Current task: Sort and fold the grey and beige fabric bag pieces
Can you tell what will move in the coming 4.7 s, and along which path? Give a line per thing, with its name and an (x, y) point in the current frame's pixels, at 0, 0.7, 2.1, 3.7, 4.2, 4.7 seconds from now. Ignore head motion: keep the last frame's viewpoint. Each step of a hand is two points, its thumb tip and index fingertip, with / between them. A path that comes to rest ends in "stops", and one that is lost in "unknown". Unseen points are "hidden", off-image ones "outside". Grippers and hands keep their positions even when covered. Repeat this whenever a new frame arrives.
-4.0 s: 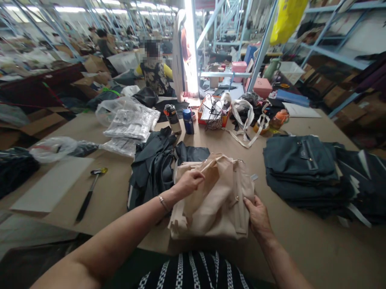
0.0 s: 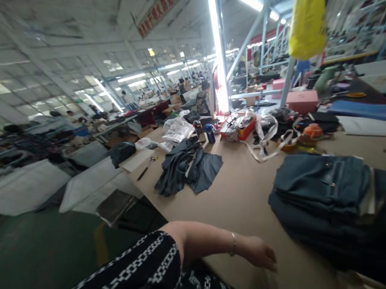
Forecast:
dark grey fabric bag piece: (205, 171) (205, 170) (185, 179) (183, 165) (178, 175) (218, 215)
dark grey fabric bag piece: hidden hidden (172, 144) (172, 144) (172, 144) (196, 164)
left hand: (279, 280)/(274, 271) (194, 172)/(194, 172) (187, 172)/(190, 174) (174, 150)/(174, 152) unknown

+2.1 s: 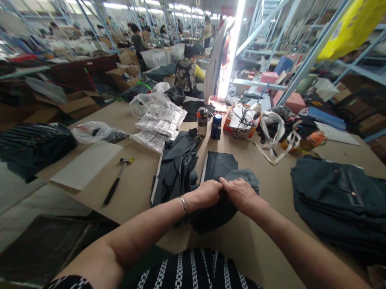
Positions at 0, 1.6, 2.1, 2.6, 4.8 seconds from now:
dark grey fabric bag piece: (222, 206) (240, 196) (231, 212) (250, 232) (245, 248)
dark grey fabric bag piece: (218, 166) (218, 166) (218, 166) (221, 176) (198, 200)
left hand: (222, 194)/(224, 194) (215, 169)/(219, 173) unknown
right hand: (229, 188)/(221, 185) (234, 208)/(246, 216) (261, 188)/(251, 188) (274, 229)/(275, 226) (208, 224)/(214, 229)

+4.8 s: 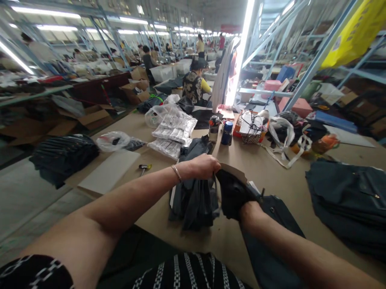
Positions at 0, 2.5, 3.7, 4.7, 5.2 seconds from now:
dark grey fabric bag piece: (235, 193) hidden (234, 224) stops
dark grey fabric bag piece: hidden (169, 183) (81, 160) (134, 170) (119, 175)
left hand: (213, 174)/(214, 175) (179, 188)/(177, 188) (155, 175)/(160, 172) (170, 161)/(172, 164) (198, 165)/(198, 166)

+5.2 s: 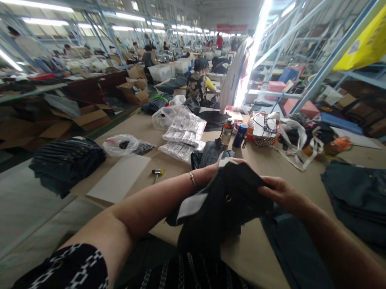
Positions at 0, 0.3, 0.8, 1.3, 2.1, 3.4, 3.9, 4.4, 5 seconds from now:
dark grey fabric bag piece: (223, 205) (254, 224) (298, 251) stops
dark grey fabric bag piece: hidden (222, 178) (223, 173) (207, 164) (203, 188) hidden (229, 188) (218, 214) (194, 210)
left hand: (247, 176)/(247, 177) (216, 171)/(215, 171) (219, 175)/(217, 176) (218, 167)/(218, 158) (221, 185)/(224, 179) unknown

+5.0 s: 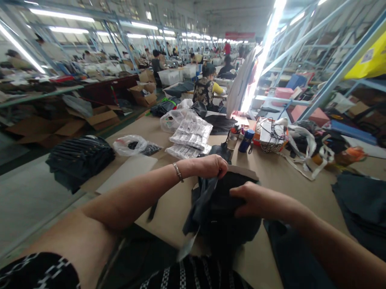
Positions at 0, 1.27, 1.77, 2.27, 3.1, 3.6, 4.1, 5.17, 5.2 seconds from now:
dark grey fabric bag piece: (226, 209) hidden (301, 242) (301, 242) (301, 242) (301, 242) (301, 242) hidden hidden
dark grey fabric bag piece: hidden (229, 203) (228, 201) (227, 178) (230, 201) (255, 215) (241, 213) (309, 246) (309, 246)
left hand: (216, 172)/(220, 178) (230, 206)/(226, 205) (234, 197)/(235, 196) (228, 178)/(225, 179) (229, 187)/(228, 184) (218, 186)/(222, 183) (215, 171)/(219, 177) (218, 206)/(221, 202) (218, 206)/(221, 203)

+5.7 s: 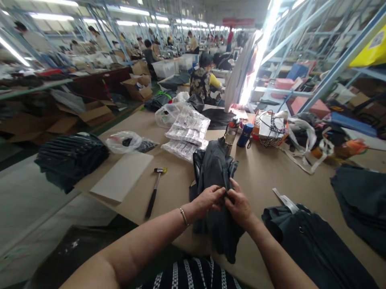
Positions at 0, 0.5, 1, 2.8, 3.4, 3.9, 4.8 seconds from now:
dark grey fabric bag piece: (222, 205) (215, 202) (219, 203) (222, 215) (277, 236) (312, 250) (312, 250)
dark grey fabric bag piece: hidden hidden hidden hidden (219, 197) (219, 198) (210, 198)
left hand: (225, 189)/(224, 192) (210, 183)/(212, 183) (196, 168)/(199, 171) (206, 173)/(209, 180) (229, 172)/(230, 170) (218, 198)/(221, 196) (220, 189)/(218, 192)
right hand: (227, 198)/(225, 197) (239, 196)/(235, 186) (241, 182)/(235, 181) (243, 220)/(242, 223) unknown

